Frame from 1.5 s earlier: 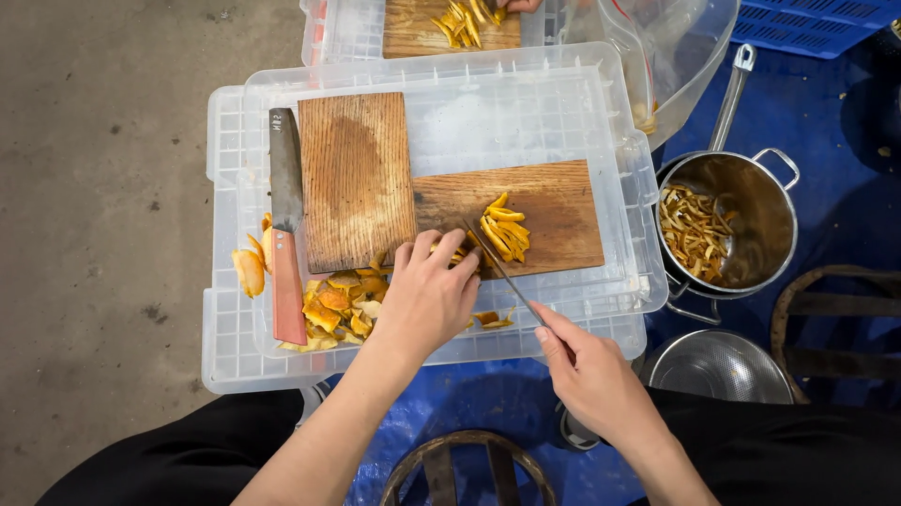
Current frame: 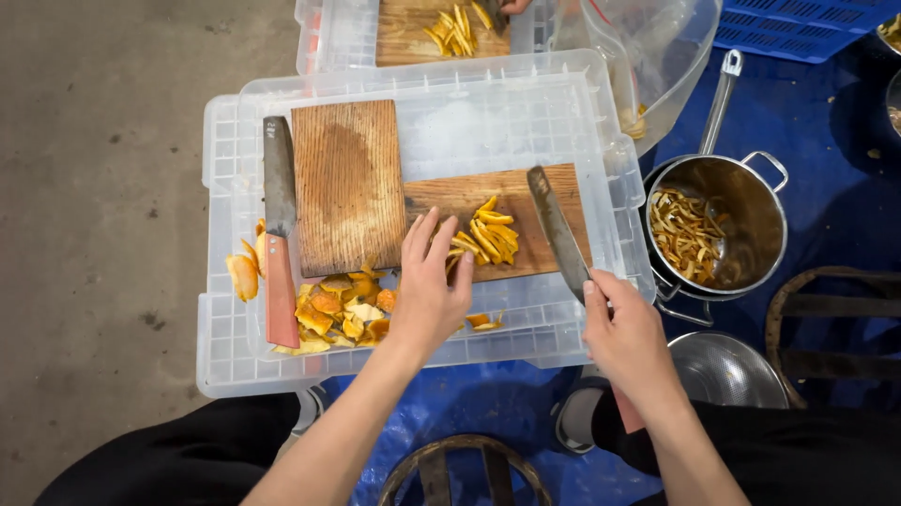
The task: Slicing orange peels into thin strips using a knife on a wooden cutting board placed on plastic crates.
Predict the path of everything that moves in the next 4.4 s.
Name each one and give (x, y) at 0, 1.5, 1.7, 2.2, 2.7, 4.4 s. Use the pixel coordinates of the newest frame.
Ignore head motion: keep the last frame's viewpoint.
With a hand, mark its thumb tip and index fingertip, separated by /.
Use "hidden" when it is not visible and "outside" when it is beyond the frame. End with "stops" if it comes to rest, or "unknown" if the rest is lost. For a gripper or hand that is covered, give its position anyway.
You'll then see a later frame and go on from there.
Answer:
knife with reddish handle: (586, 288) (812, 300) outside outside (616, 272) (504, 251)
bunch of thin orange peel strips: (486, 235) (819, 155) (803, 222) hidden hidden hidden
left hand: (468, 255)/(455, 218) (890, 127)/(864, 139) (824, 123)/(806, 131) (656, 218)/(644, 216) (488, 299)/(487, 287) (423, 341)/(428, 330)
right hand: (588, 286)/(586, 279) (817, 287)/(809, 252) outside (891, 277)/outside (634, 307)/(613, 241) (495, 283)/(476, 266)

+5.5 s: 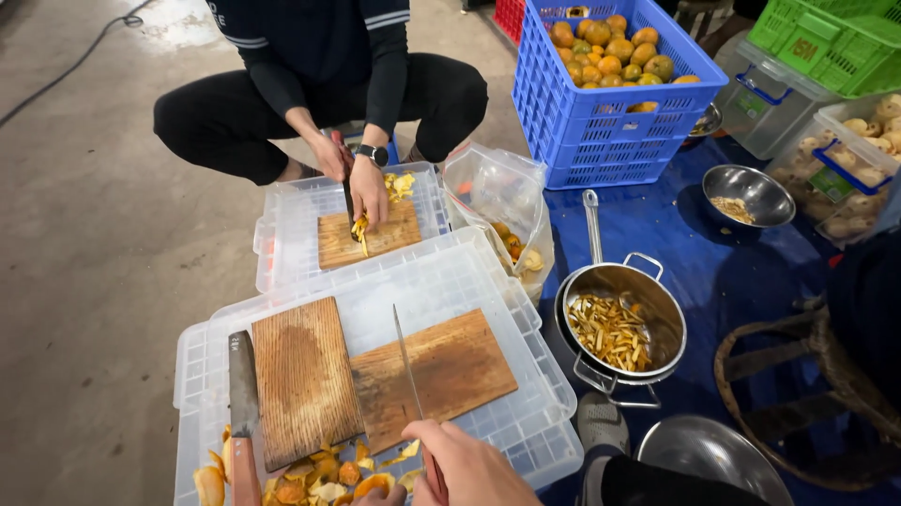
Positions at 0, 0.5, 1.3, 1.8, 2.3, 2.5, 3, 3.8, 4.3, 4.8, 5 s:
knife with reddish handle: (421, 415) (423, 403) (520, 360) (511, 366) (520, 373) (530, 362) (528, 353) (519, 342) (516, 341) (520, 344) (524, 334)
long orange peel: hidden hidden hidden hidden hidden hidden hidden hidden (371, 331) (382, 315) (379, 309)
right hand: (423, 485)/(409, 444) (426, 474)/(414, 432) (536, 372)/(543, 373) (525, 385)/(528, 367) (540, 396)/(536, 380) (543, 381)/(554, 377) (549, 369)/(559, 371) (528, 359)/(545, 368) (532, 362)/(547, 367) (533, 356)/(559, 369) (540, 352)/(553, 361)

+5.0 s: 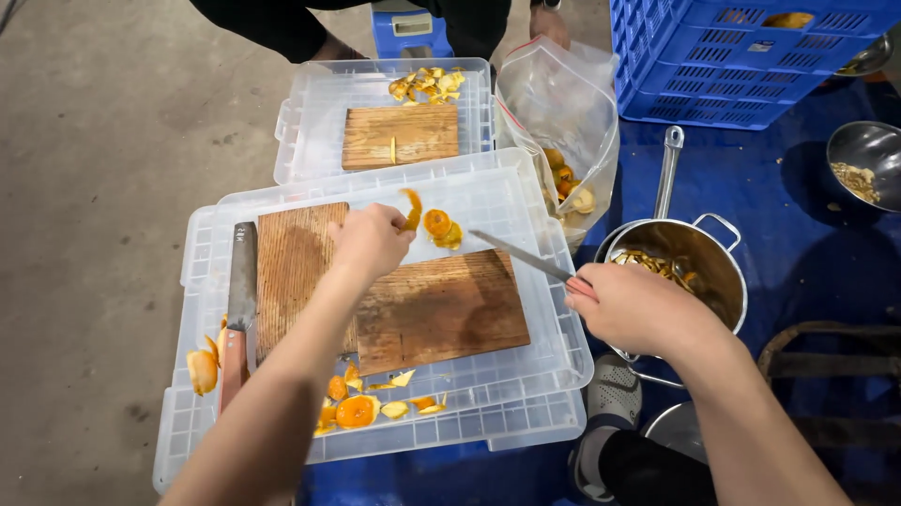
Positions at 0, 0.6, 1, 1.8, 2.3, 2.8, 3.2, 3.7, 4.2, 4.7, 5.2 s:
knife with reddish handle: (563, 275) (504, 314) (457, 382) (464, 375) (476, 371) (478, 363) (442, 398) (458, 406) (475, 382) (446, 400) (443, 395)
long orange peel: (410, 218) (404, 342) (397, 338) (397, 334) (393, 337) (371, 359) (364, 359) (365, 375) (383, 335) (376, 346) (379, 343)
left hand: (408, 237)/(404, 232) (376, 379)/(372, 364) (366, 385)/(391, 341) (372, 383)/(392, 338) (359, 387)/(385, 335) (370, 378)/(352, 371) (369, 369)/(357, 377) (367, 386)/(366, 379) (382, 353)/(387, 345) (368, 362)/(357, 348) (380, 375)/(369, 361)
right hand: (578, 298)/(589, 311) (514, 341)/(507, 312) (471, 410)/(458, 377) (488, 402)/(472, 375) (490, 392)/(473, 364) (505, 395)/(488, 363) (478, 430)/(455, 401) (472, 425)/(453, 401) (485, 409)/(472, 376) (472, 432)/(459, 403) (465, 424)/(457, 392)

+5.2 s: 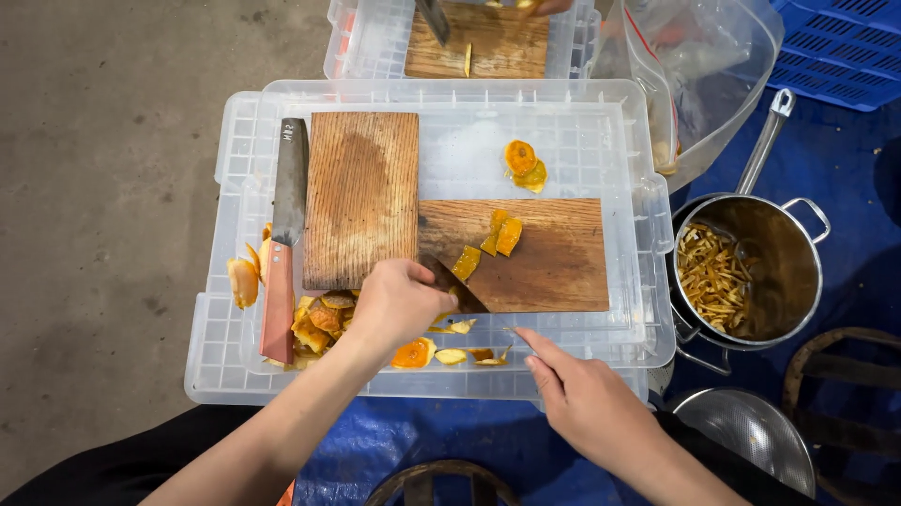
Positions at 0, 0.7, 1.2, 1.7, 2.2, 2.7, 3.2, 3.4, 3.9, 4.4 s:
knife with reddish handle: (510, 335) (544, 365) (556, 316) (536, 319) (524, 320) (526, 326) (527, 321) (536, 320) (521, 328) (524, 333)
left hand: (448, 304)/(432, 289) (456, 258)/(451, 252) (454, 267)/(449, 262) (453, 263)/(442, 259) (450, 267)/(445, 265) (451, 270)/(444, 267) (454, 266)/(449, 267) (456, 266)/(451, 269) (448, 265)/(448, 271) (445, 267)/(449, 270)
right hand: (534, 366)/(521, 335) (553, 393)/(543, 364) (576, 338)/(550, 313) (561, 352)/(547, 325) (547, 357)/(534, 322) (551, 363)/(535, 328) (537, 342)/(518, 316) (548, 345)/(531, 316) (531, 353)/(517, 321) (536, 360)/(521, 327)

